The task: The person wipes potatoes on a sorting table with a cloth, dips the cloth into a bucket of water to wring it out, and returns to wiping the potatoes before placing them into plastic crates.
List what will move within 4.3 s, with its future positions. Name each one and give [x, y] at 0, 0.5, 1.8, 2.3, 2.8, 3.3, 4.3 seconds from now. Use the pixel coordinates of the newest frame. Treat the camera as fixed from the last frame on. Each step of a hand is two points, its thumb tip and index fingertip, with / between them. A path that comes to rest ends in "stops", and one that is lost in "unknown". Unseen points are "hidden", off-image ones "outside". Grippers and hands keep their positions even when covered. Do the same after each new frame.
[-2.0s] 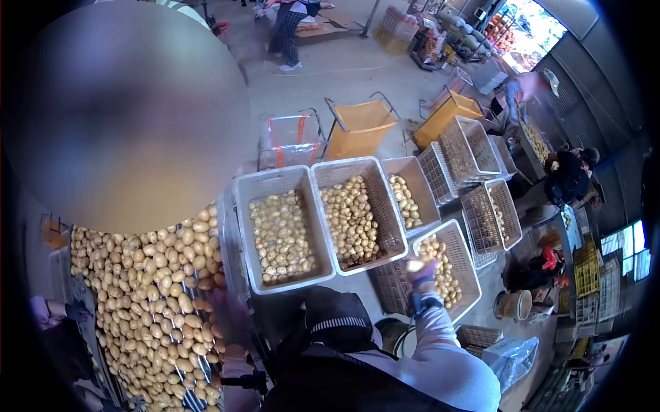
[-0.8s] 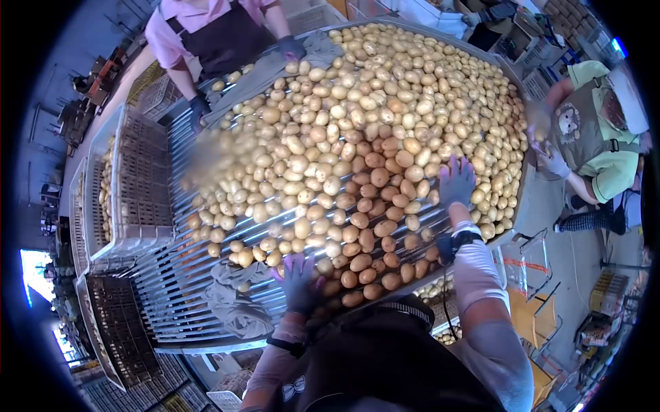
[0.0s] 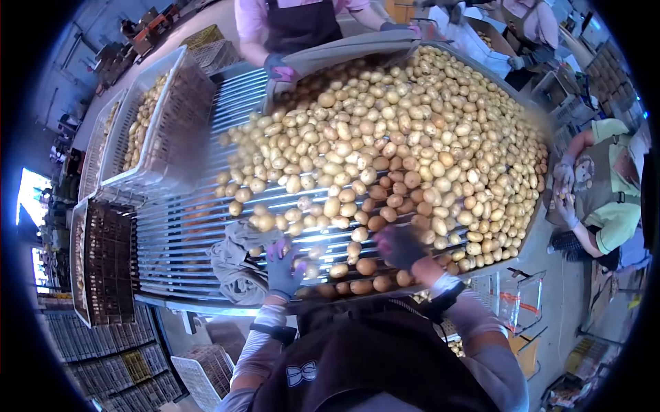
handful of small potatoes: hidden hidden hidden [419, 199] [447, 228] [522, 309] hidden
left hand: [305, 261]/[298, 245] [346, 267]/[340, 239] [394, 186]/[389, 175] [372, 208]/[375, 191] [365, 221]/[367, 207] [335, 218]/[332, 203] [373, 251]/[367, 221]
right hand: [384, 238]/[380, 235] [390, 239]/[393, 231] [423, 183]/[424, 177] [422, 203]/[417, 194] [454, 223]/[442, 209] [517, 297]/[524, 297] [399, 162]/[403, 145]

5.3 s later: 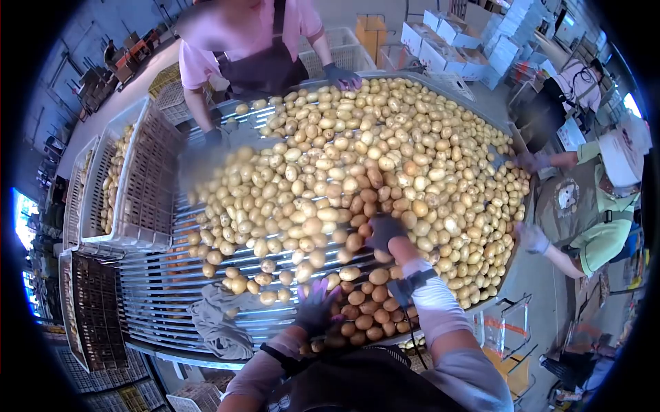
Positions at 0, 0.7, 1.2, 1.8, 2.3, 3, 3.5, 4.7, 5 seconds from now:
pair of yellow potatoes: hidden hidden [339, 269] [333, 291] [356, 307] [437, 401] hidden hidden hidden
brownish potato: hidden hidden hidden [398, 232] [387, 308] hidden hidden hidden hidden
blemished yellow potato: hidden hidden hidden hidden hidden hidden hidden [449, 252] [501, 307]
left hand: [344, 315]/[337, 284] [344, 315]/[338, 284] [322, 261]/[353, 254] [316, 275]/[338, 264] [352, 317]/[352, 288] [348, 312]/[342, 283] [333, 323]/[329, 293] stops
right hand: [368, 236]/[374, 220] [360, 187]/[375, 177] [352, 265]/[358, 237] [393, 229]/[401, 219] [399, 301]/[370, 293] [452, 403]/[451, 391] [438, 298]/[459, 286] [442, 256]/[459, 242] [491, 299]/[502, 296]

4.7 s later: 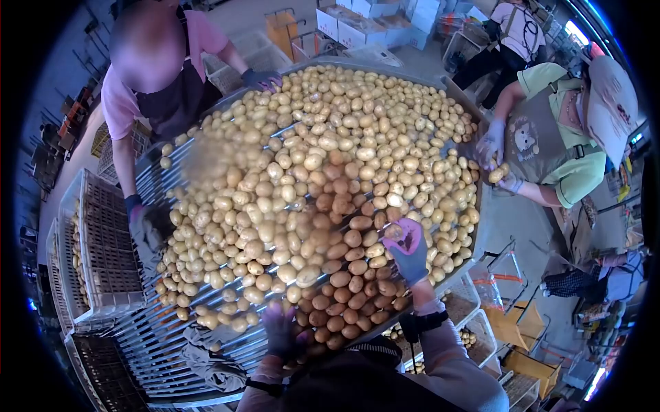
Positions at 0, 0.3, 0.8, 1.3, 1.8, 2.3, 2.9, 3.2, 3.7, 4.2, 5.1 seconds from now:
blemished yellow potato: [394, 234] [477, 271] hidden hidden hidden hidden hidden hidden hidden hidden hidden
handful of yellow potatoes: hidden hidden [382, 220] [360, 204] [378, 176] [373, 215] [465, 330] [462, 376] hidden hidden hidden
left hand: [309, 333]/[292, 306] [309, 332]/[292, 306] [307, 333]/[292, 305] [307, 332]/[291, 306] [307, 329]/[291, 302] [307, 328]/[289, 300] [306, 329]/[291, 302] [304, 344]/[287, 314] [313, 343]/[293, 309] [310, 337]/[292, 306] [249, 298]/[240, 286]
right hand: [386, 240]/[402, 220] [463, 265]/[475, 258] [388, 224]/[390, 211] [366, 216]/[361, 205] [372, 181]/[379, 163] [369, 223]/[367, 201] [480, 326]/[468, 318] [475, 360]/[471, 355] [336, 289]/[333, 270] [319, 269]/[315, 258] [315, 331]/[311, 320]

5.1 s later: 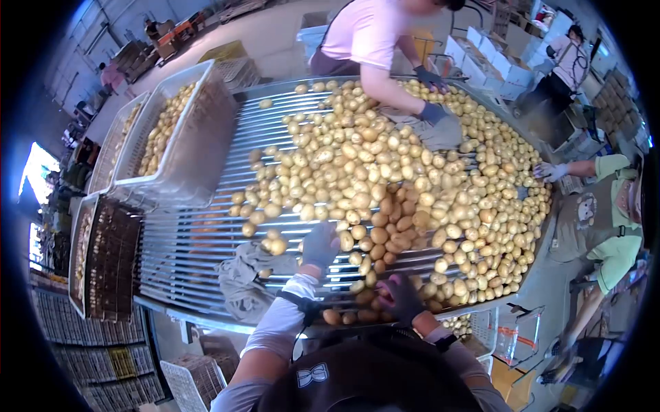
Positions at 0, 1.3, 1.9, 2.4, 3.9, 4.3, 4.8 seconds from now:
handful of golden potatoes: hidden hidden hidden [397, 229] outside [430, 411] hidden
left hand: [338, 239]/[334, 226] [362, 254]/[362, 239] [361, 251]/[361, 241] [362, 260]/[361, 244] [390, 281]/[396, 265] [371, 285]/[378, 265] [365, 275]/[368, 254]
right hand: [384, 293]/[388, 280] [399, 184]/[402, 172] [396, 194]/[389, 183] [399, 235]/[395, 222] outside/[457, 411] outside [441, 408]/outside

